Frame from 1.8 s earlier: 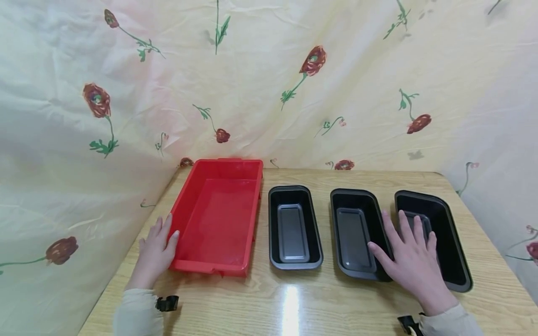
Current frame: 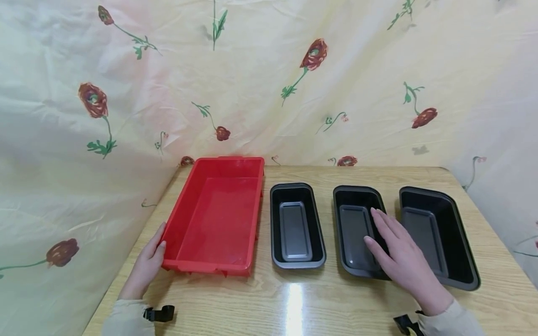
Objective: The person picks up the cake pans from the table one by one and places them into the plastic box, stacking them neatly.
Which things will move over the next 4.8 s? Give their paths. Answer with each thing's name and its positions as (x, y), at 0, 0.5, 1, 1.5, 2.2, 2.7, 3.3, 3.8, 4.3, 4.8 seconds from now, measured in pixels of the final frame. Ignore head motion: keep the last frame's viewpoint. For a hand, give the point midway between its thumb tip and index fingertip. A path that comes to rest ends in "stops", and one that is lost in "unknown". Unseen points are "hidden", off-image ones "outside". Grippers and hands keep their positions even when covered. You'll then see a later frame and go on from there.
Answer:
right hand: (377, 225) (363, 224) (353, 229) (339, 235) (331, 239) (332, 242) (329, 247) (330, 246) stops

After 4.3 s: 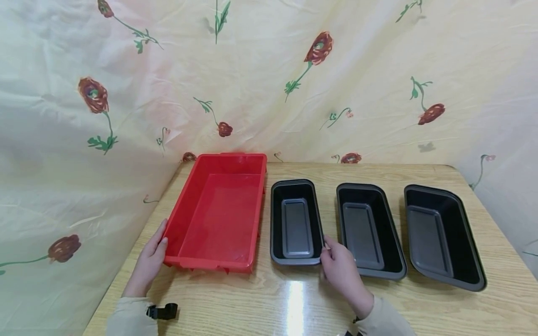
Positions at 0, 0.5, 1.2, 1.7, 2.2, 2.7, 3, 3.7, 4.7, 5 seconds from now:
small black loaf pan: (296, 221) (296, 220) (299, 210) (296, 206) (294, 203) (288, 200) (283, 198) (273, 197) (256, 197) (250, 197)
right hand: (332, 242) (333, 241) (336, 233) (335, 229) (332, 225) (325, 222) (320, 220) (309, 217) (292, 215) (286, 213)

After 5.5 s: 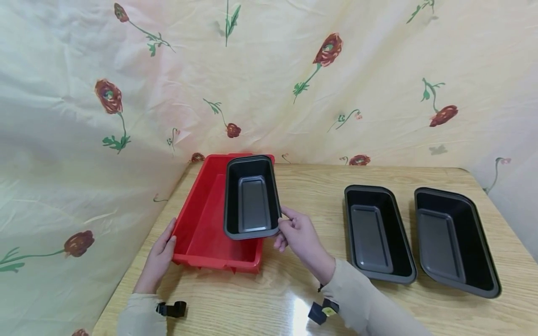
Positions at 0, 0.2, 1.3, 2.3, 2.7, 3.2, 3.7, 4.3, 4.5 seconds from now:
small black loaf pan: (252, 197) (249, 197) (233, 199) (230, 204) stops
right hand: (287, 213) (284, 213) (263, 212) (258, 214) (254, 216) (255, 217) (252, 224) (252, 229) (252, 229)

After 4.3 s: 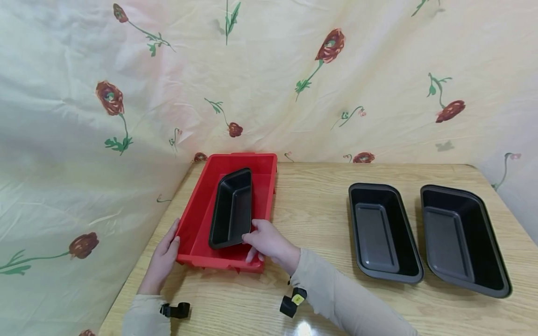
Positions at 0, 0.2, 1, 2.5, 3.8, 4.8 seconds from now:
right hand: (255, 229) (255, 229) (257, 231) (283, 235) (331, 237) (366, 240)

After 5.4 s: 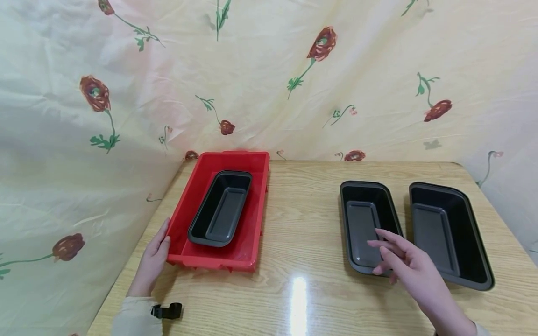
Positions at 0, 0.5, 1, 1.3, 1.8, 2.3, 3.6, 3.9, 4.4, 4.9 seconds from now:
right hand: (387, 237) (413, 241) (430, 249) (436, 255) (428, 257) (419, 256) (415, 255) (415, 256) (411, 256) (407, 257)

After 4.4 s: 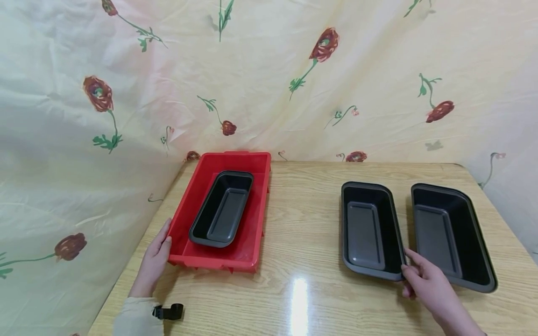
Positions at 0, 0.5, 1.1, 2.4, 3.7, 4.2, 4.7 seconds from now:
medium black loaf pan: (372, 230) (370, 231) (367, 231) (363, 232) (352, 221) (344, 217) (333, 213)
right hand: (413, 258) (409, 258) (407, 257) (404, 257) (393, 246) (386, 242) (374, 236)

